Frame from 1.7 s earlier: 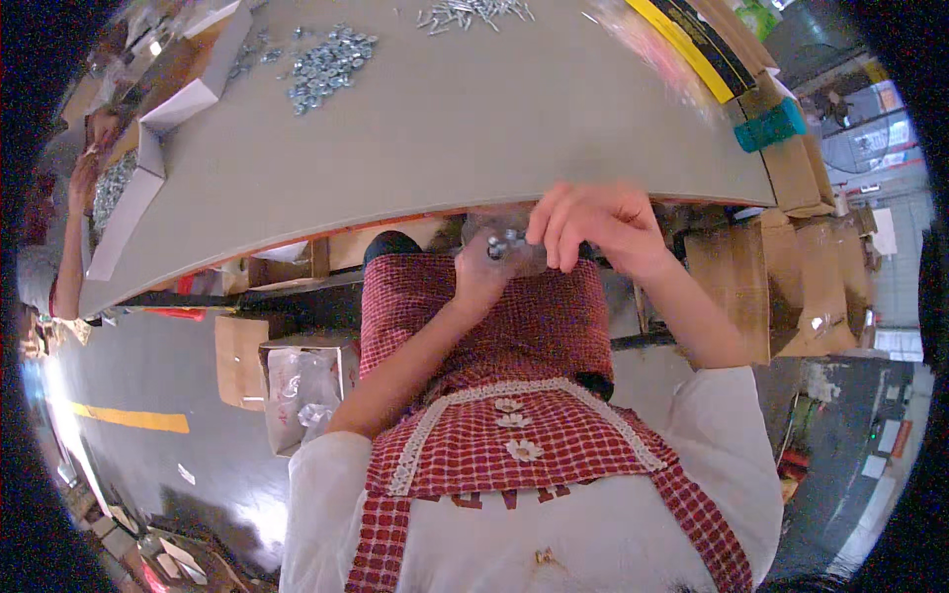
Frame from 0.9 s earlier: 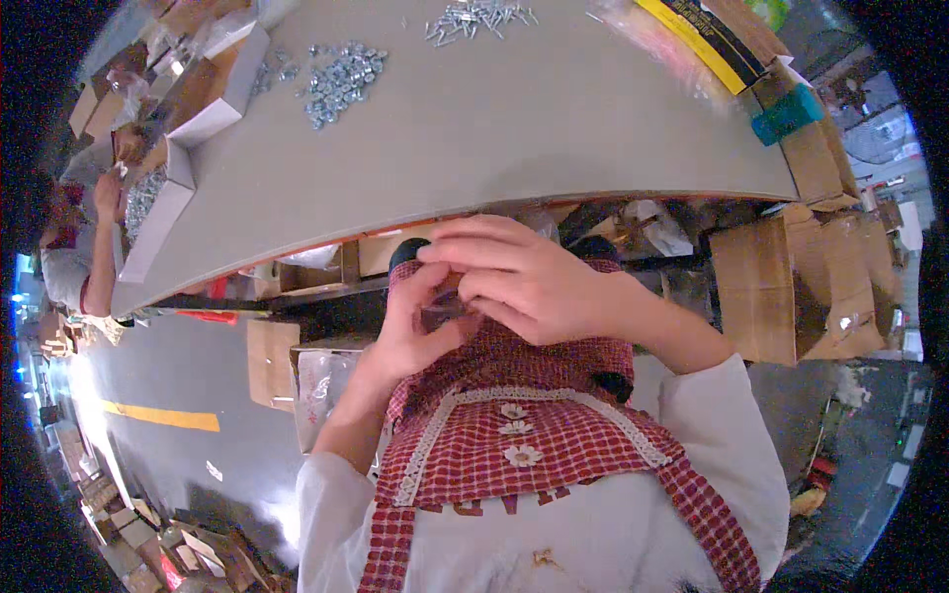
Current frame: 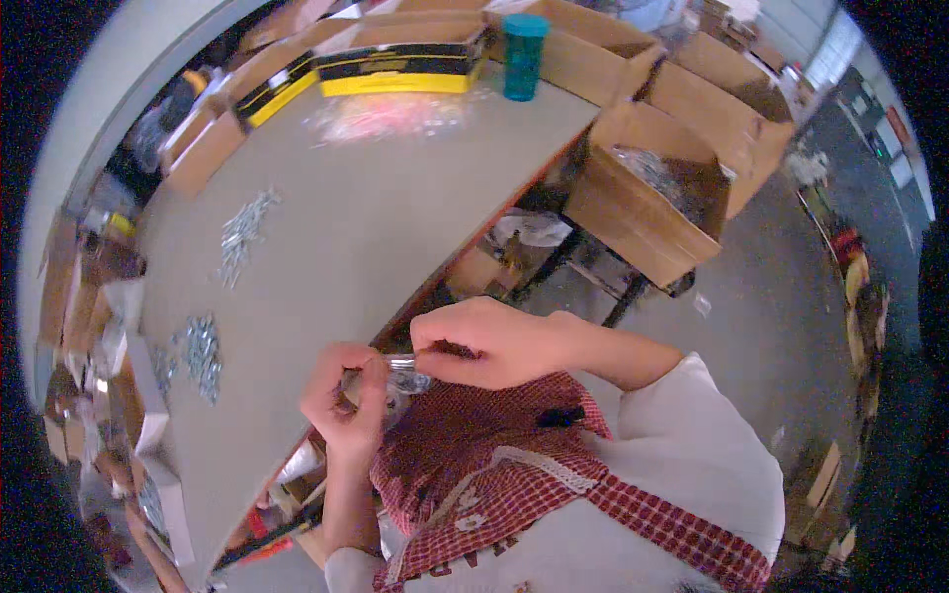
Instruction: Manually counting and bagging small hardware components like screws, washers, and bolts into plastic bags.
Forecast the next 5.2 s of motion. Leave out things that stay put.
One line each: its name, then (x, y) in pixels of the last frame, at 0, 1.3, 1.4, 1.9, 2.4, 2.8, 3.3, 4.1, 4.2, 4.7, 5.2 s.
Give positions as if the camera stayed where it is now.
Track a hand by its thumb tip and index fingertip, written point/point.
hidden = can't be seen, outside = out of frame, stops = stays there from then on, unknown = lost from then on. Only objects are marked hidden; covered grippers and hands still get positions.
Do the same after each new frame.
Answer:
small clear plastic bag: hidden (383, 203) (349, 259) (301, 364) (289, 373) hidden hidden (281, 427) (281, 424) (309, 437) (312, 434)
left hand: (376, 359)/(373, 365) (343, 297)/(328, 290) (350, 291)/(338, 286) (281, 377)/(282, 381) (283, 402)/(274, 397) (305, 404)/(309, 404) (323, 412)/(333, 408) (289, 424)/(294, 432) (290, 422)/(296, 429) (301, 422)/(303, 415) (301, 421)/(302, 413)
right hand: (428, 372)/(436, 360) (406, 205)/(400, 199) (374, 256)/(365, 246) (319, 350)/(302, 333) (322, 370)/(329, 366) (324, 401)/(324, 389) (347, 413)/(348, 394) (311, 430)/(286, 416) (307, 429)/(286, 415) (306, 419)/(289, 410) (316, 419)/(298, 409)

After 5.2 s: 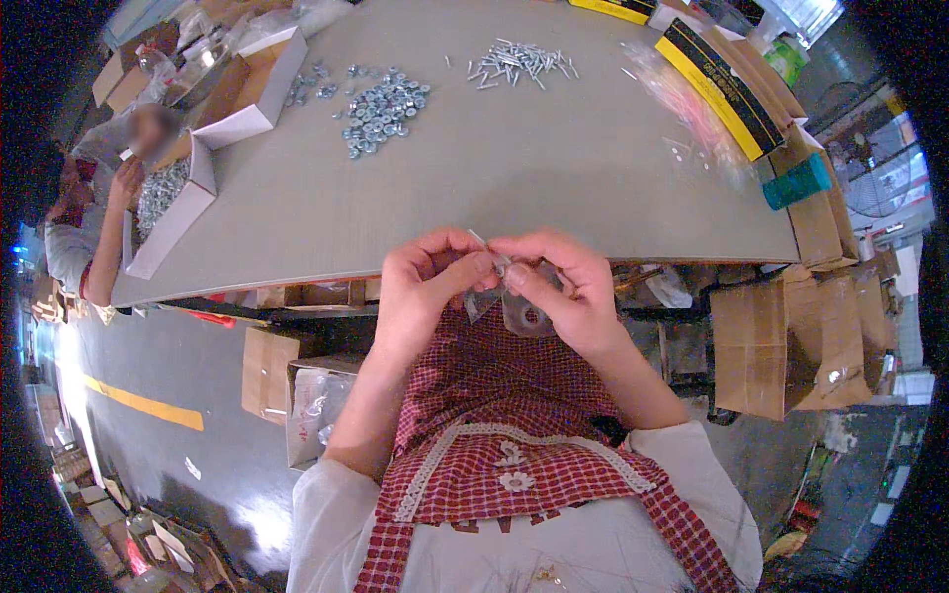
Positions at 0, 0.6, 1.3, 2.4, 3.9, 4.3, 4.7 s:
small clear plastic bag: (483, 282) (485, 272) (499, 275) (463, 295) hidden hidden hidden
small bunch of metal washers: hidden hidden hidden hidden hidden (528, 157) (555, 275)
left hand: (482, 260)/(485, 254) (477, 260)/(477, 259) (484, 273)/(483, 260) (466, 255)/(470, 266) (500, 356)/(466, 334) (550, 350)/(528, 319) (572, 339)/(551, 312)
right hand: (514, 275)/(501, 249) (502, 280)/(493, 245) (517, 279)/(505, 252) (511, 305)/(495, 288) (444, 198)/(422, 145) (550, 131)/(524, 124) (556, 223)/(533, 271)

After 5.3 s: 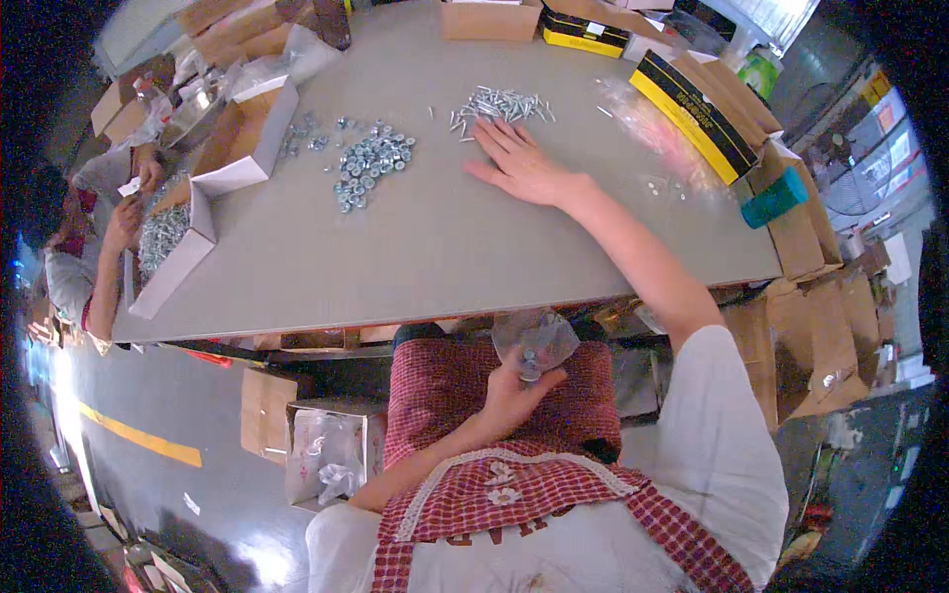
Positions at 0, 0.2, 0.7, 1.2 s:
small bunch of silver screws: (477, 129) (494, 153) (536, 173) (543, 213)
left hand: (561, 379)/(539, 353) (556, 363)/(538, 348) (550, 359)/(531, 346) (548, 363)/(534, 350)
right hand: (476, 172)/(479, 128) (509, 220)/(505, 169) (541, 147)/(513, 151) (545, 171)/(514, 197)

